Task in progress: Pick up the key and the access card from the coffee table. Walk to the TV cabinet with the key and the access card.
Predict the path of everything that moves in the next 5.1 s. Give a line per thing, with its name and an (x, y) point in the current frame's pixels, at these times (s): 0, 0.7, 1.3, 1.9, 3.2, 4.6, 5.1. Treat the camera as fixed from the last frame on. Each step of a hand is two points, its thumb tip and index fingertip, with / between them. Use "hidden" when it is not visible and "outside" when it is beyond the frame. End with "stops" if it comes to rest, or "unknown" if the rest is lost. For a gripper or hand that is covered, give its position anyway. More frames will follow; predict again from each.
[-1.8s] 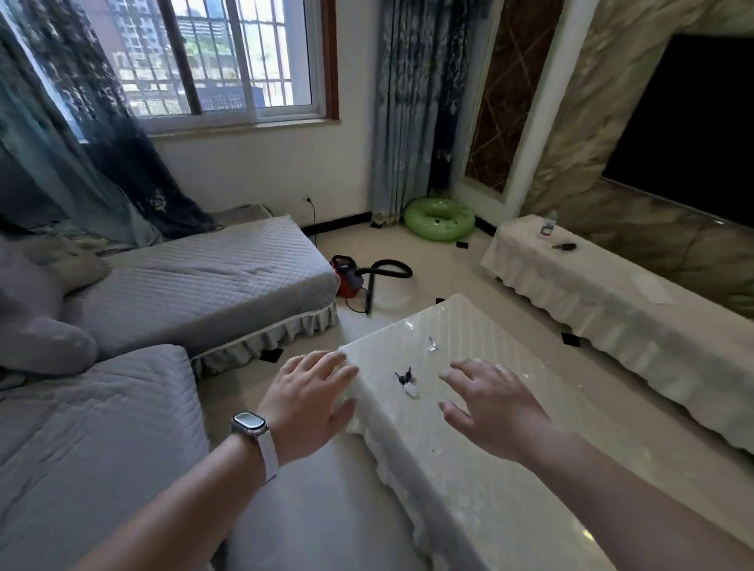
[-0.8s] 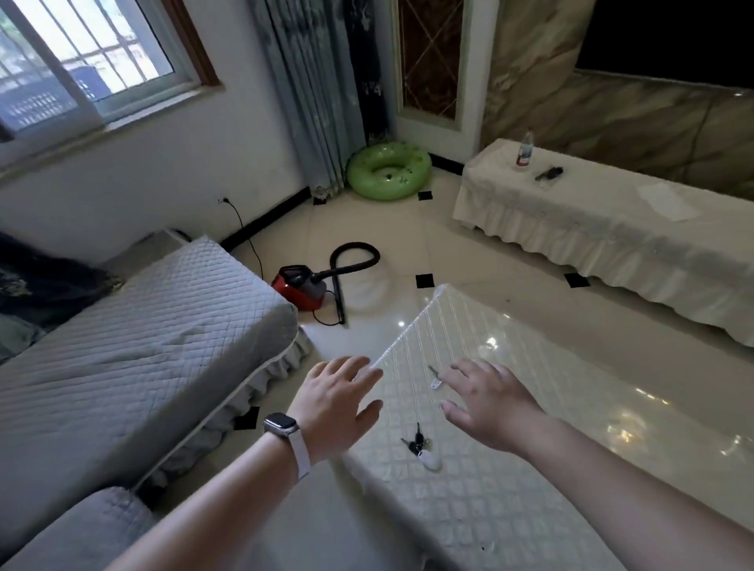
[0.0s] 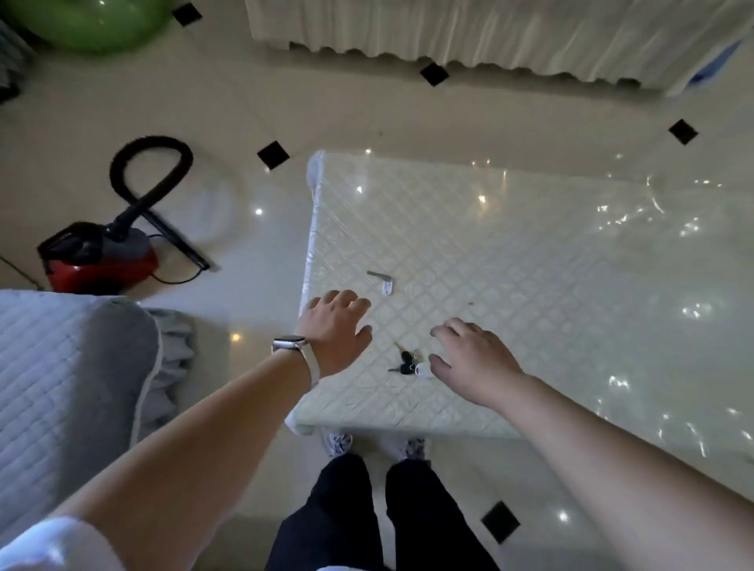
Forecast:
black-headed keys with white fob: (410, 365) (409, 364) (409, 361) (444, 329) outside outside outside
silver key with small white tag: (384, 281) (384, 281) (388, 275) (413, 304) (699, 528) outside outside
left hand: (370, 324)/(367, 302) (389, 303)/(384, 282) (391, 274)/(386, 272) (408, 286)/(409, 289) (731, 496)/(730, 504) outside outside
right hand: (430, 354)/(436, 338) (416, 376)/(418, 357) (417, 364)/(421, 365) (445, 322)/(447, 331) outside outside outside

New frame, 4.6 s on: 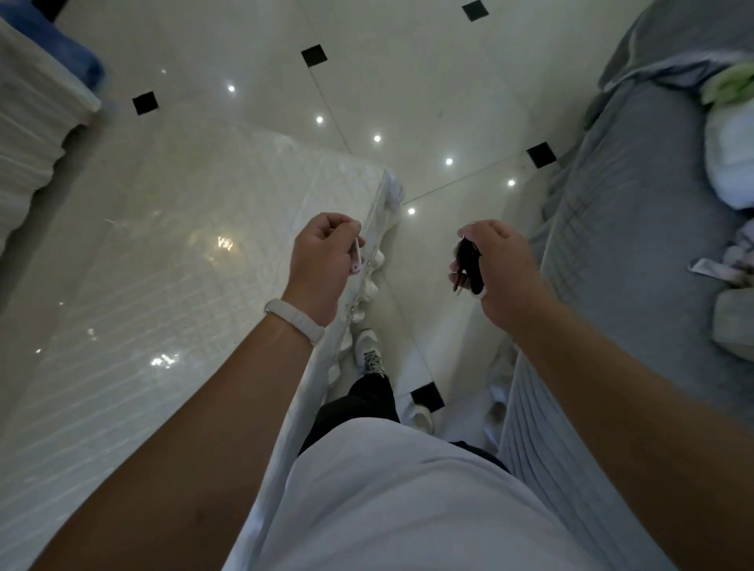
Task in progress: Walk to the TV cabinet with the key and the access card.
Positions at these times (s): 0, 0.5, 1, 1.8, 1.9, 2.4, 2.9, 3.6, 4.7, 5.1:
black-headed keys with white fob: (468, 265) (459, 129) (519, 7) outside outside outside outside outside outside outside
silver key with small white tag: (357, 254) (347, 111) outside outside outside outside outside outside outside outside
left hand: (355, 227)/(356, 231) (349, 89)/(352, 89) outside outside outside outside outside outside outside outside
right hand: (461, 237)/(459, 239) (456, 95)/(453, 102) outside outside outside outside outside outside outside outside

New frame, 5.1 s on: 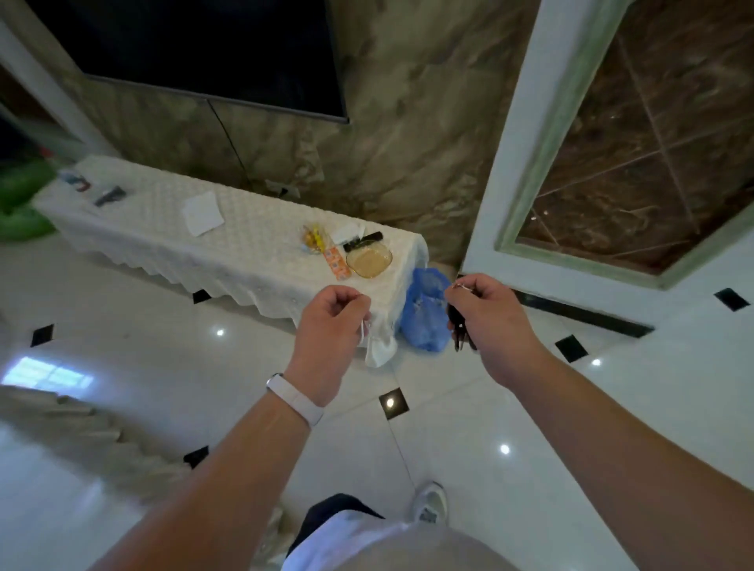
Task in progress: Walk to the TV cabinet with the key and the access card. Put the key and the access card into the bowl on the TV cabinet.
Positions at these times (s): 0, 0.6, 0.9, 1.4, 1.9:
black-headed keys with white fob: (458, 325) (404, 206) (375, 194) (378, 222) (381, 251)
silver key with small white tag: (363, 332) (341, 218) (323, 202) hidden hidden
left hand: (363, 300)/(363, 302) (342, 201)/(341, 203) (325, 192)/(324, 192) (345, 225)/(344, 226) (360, 258)/(360, 257)
right hand: (447, 289)/(444, 297) (398, 187)/(395, 191) (371, 182)/(369, 185) (373, 218)/(373, 220) (374, 255)/(377, 250)

